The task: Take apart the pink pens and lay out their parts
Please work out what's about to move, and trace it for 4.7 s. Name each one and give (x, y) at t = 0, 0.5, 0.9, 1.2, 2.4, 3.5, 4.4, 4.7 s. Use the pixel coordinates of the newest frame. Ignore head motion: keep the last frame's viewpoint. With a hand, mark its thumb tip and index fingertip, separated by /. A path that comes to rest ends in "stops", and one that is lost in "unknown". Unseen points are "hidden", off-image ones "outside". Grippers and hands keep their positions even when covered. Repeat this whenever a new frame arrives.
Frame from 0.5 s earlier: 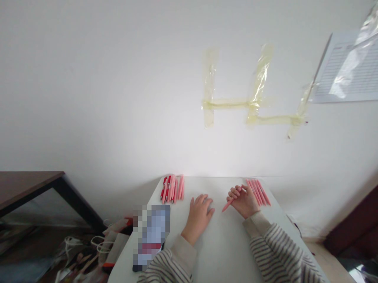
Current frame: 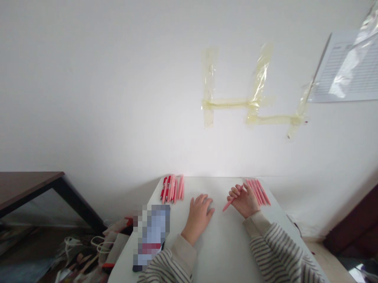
pink pen: (233, 198) (237, 194) (243, 182) (248, 185) (246, 188) (247, 192) stops
left hand: (212, 210)/(213, 202) (211, 210)/(213, 202) (212, 210)/(213, 202) (212, 210)/(213, 202) (211, 210)/(213, 202) (212, 209)/(213, 201) (188, 195)/(187, 193) (185, 195)/(180, 190)
right hand: (241, 183)/(240, 190) (236, 190)/(239, 182) (239, 183)/(241, 178) (248, 188)/(244, 182) (246, 188)/(243, 186) (224, 200)/(219, 193) stops

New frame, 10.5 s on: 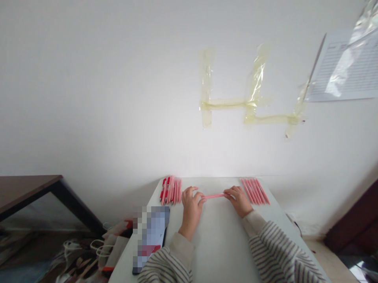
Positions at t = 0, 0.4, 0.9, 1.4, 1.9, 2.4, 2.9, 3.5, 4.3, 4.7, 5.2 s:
left hand: (203, 199)/(204, 197) (202, 200)/(205, 201) stops

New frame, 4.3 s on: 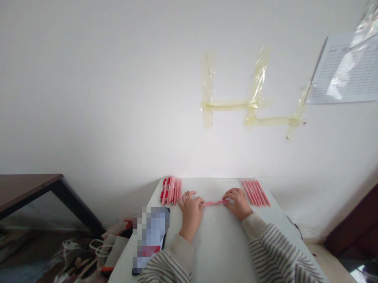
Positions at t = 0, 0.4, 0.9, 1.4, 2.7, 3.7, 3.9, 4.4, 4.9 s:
pink pen (barrel): (214, 204) (214, 203) (214, 203) (213, 204) (214, 205) (214, 204) (214, 205) (216, 203) (224, 198)

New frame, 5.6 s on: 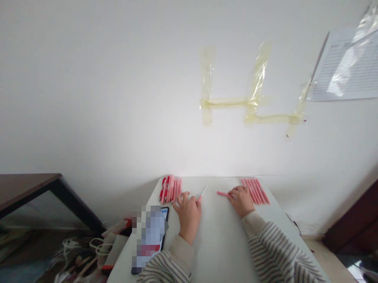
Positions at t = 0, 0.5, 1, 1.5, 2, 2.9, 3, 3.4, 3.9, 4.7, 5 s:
left hand: (198, 200)/(197, 203) (194, 201)/(192, 201) (199, 202)/(198, 198) (209, 207)/(211, 200) (210, 208)/(214, 200) (209, 207)/(212, 203) (209, 207)/(212, 204) (209, 206)/(211, 205) (203, 204)/(205, 202) stops
right hand: (229, 195)/(228, 196) (227, 196)/(226, 196) (227, 196)/(225, 196) (226, 197)/(223, 195) (226, 194)/(223, 193) (226, 196)/(222, 195) (225, 197)/(222, 196) (224, 199)/(221, 198) (227, 197)/(224, 196) (230, 195)/(225, 194) (229, 195)/(223, 190)

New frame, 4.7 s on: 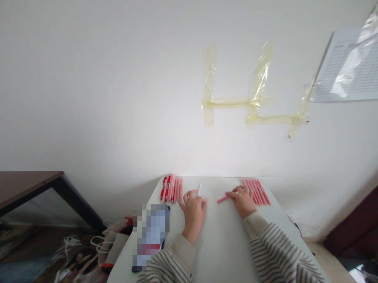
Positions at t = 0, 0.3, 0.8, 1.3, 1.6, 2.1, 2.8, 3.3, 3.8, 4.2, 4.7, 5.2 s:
left hand: (205, 201)/(205, 204) (206, 202)/(207, 204) (213, 205)/(214, 205) (214, 208)/(216, 206) (215, 208)/(217, 206) (210, 205)/(212, 203) (205, 201)/(206, 201) (205, 201)/(205, 201) (209, 204)/(209, 201) (212, 208)/(212, 207) stops
right hand: (231, 195)/(225, 194) (229, 196)/(223, 190) (219, 201)/(217, 200) (220, 201)/(217, 201) (219, 201)/(217, 201) (222, 200)/(219, 196) (224, 199)/(219, 199) (225, 200)/(222, 195) (227, 199)/(223, 198) (224, 199)/(221, 198) stops

